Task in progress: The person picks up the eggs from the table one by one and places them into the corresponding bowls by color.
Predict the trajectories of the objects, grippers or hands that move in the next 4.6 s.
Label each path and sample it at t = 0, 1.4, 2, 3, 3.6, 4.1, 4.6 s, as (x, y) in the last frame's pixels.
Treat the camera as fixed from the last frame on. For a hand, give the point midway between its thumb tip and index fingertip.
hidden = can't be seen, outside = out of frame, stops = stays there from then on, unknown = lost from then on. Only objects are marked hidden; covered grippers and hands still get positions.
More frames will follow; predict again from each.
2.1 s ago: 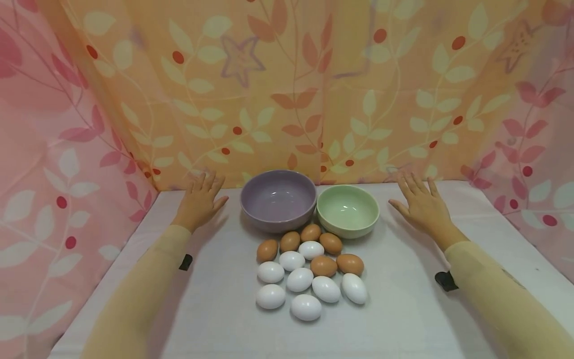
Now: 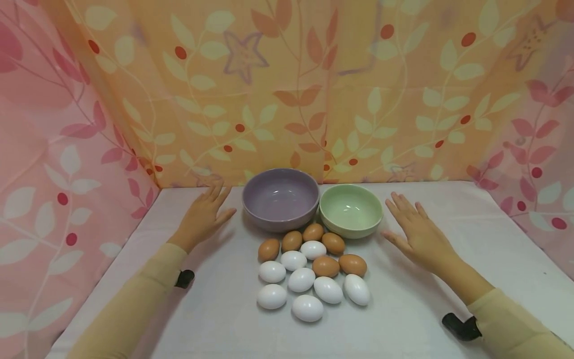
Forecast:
left hand: (229, 199) (242, 190) (241, 188) (243, 195) stops
right hand: (385, 218) (375, 226) (374, 233) (365, 241) (360, 251) (358, 255) (355, 257)

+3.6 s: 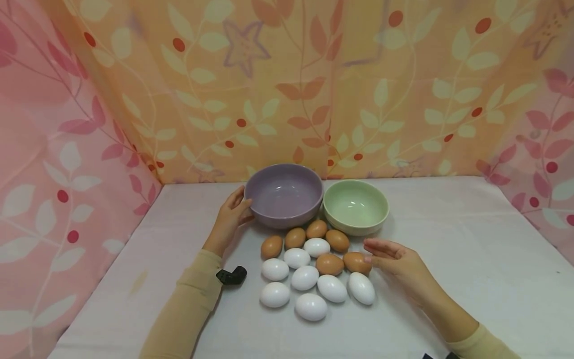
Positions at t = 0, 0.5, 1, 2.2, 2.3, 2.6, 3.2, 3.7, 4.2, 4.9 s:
brown egg: (357, 263) (357, 263) (357, 263) (357, 264) (357, 264) (357, 264) (359, 263) (360, 260) (358, 252) (353, 235)
right hand: (364, 250) (363, 253) (359, 256) (358, 261) (358, 261) (358, 260) (359, 260) (361, 257) (361, 248) (355, 230)

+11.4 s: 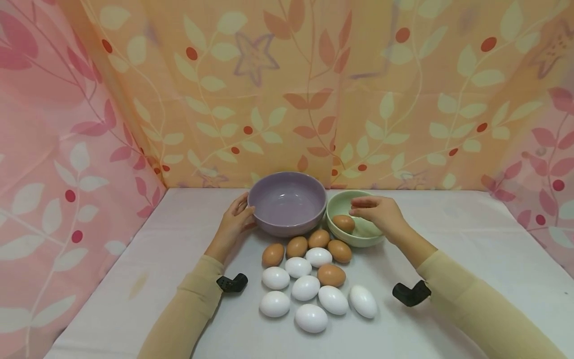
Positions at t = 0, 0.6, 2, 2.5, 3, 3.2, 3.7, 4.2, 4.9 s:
right hand: (350, 206) (360, 226) (365, 268) (364, 282) (362, 290) (362, 291) (361, 295) (361, 298) (358, 290)

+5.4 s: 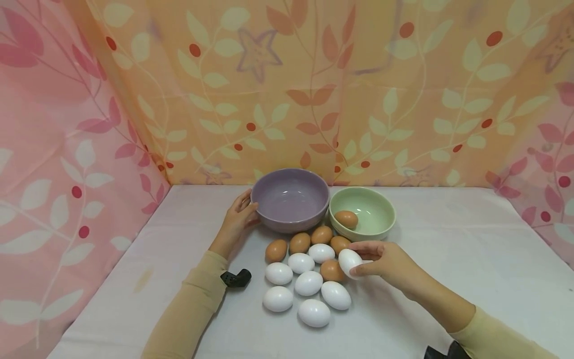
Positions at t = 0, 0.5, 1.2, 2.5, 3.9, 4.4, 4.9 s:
white egg: (351, 263) (338, 248) (325, 223) (294, 198) (285, 206) (285, 209) (284, 213)
right hand: (347, 261) (334, 246) (321, 219) (293, 195) (281, 205) (281, 209) (281, 213)

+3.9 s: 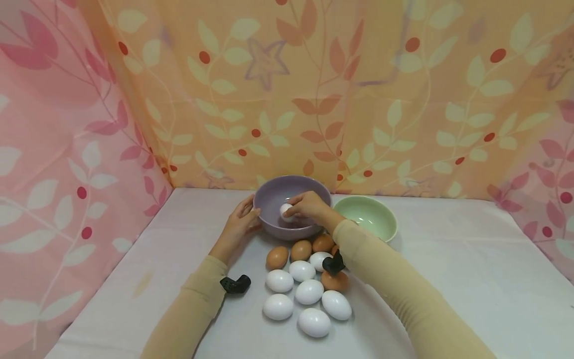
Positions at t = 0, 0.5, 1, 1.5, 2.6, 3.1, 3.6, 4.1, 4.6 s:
right hand: (284, 211) (283, 215) (283, 219) (283, 216) (316, 235) (335, 251) (341, 259) (339, 264) (340, 270)

